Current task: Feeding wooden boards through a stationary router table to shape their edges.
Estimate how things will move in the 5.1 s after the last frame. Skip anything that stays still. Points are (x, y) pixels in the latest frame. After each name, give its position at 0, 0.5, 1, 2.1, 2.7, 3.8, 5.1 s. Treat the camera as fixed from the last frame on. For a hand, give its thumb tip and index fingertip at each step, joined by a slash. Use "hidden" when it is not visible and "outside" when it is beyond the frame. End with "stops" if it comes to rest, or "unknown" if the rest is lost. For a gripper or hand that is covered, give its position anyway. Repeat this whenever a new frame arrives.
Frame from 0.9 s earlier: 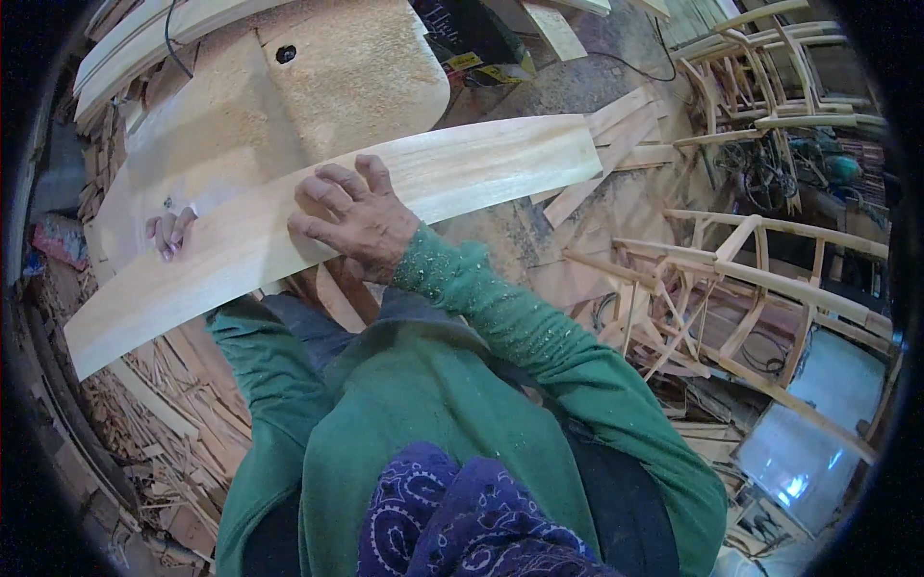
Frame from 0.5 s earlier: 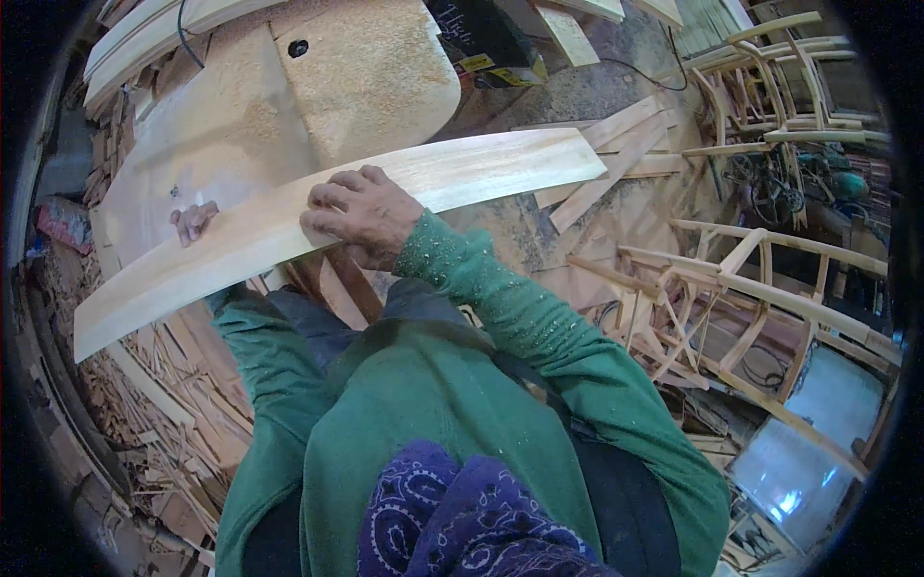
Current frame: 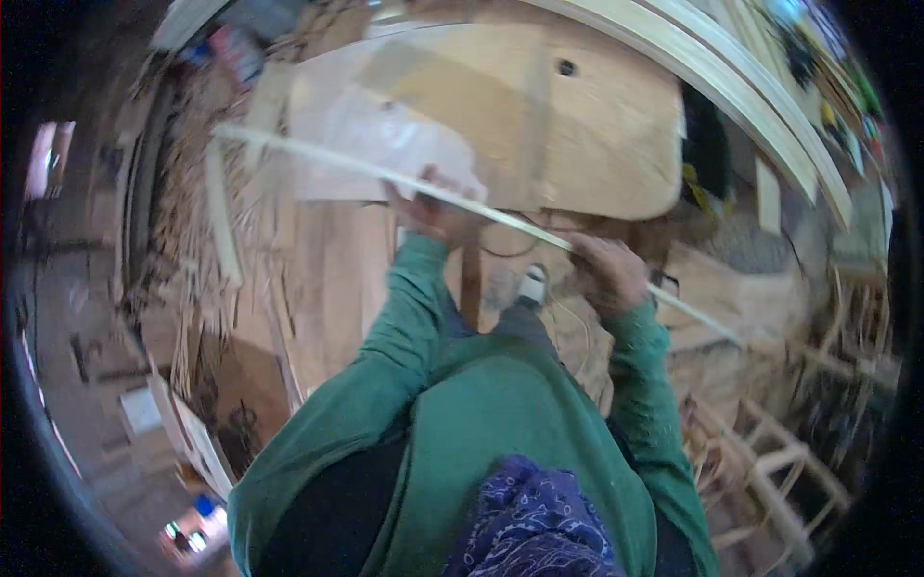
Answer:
long pale wooden board: (498, 216) (527, 265) (510, 252) (501, 242) (489, 222) (451, 181) (395, 138)
left hand: (383, 176)/(424, 168) (458, 232)/(470, 231) (424, 189)/(393, 165) (437, 171)/(406, 142) (429, 160)/(394, 129) (395, 130)/(358, 104) (406, 133)/(360, 121)
right hand: (578, 264)/(573, 238) (630, 332)/(634, 336) (620, 327)/(623, 340) (609, 318)/(613, 336) (599, 292)/(607, 313) (488, 258)/(499, 209) (402, 171)/(406, 131)

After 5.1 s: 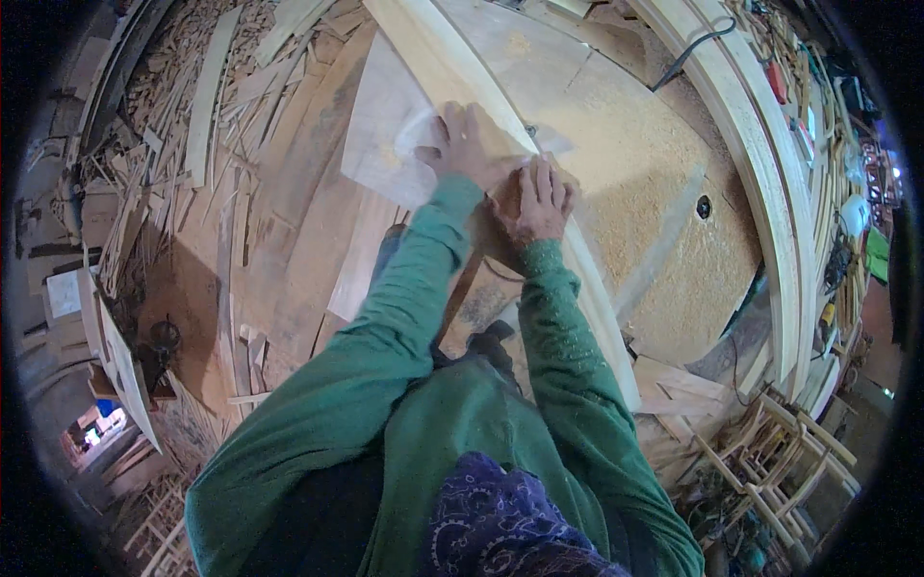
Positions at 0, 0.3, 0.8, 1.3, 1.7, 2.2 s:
long pale wooden board: (505, 159) (516, 171) (510, 167) (484, 129) (467, 111) (461, 102)
right hand: (496, 203)/(526, 163) (526, 265)/(559, 222) (552, 324)/(588, 289) (533, 273)/(565, 236) (511, 230)/(543, 191) (534, 272)/(557, 237)

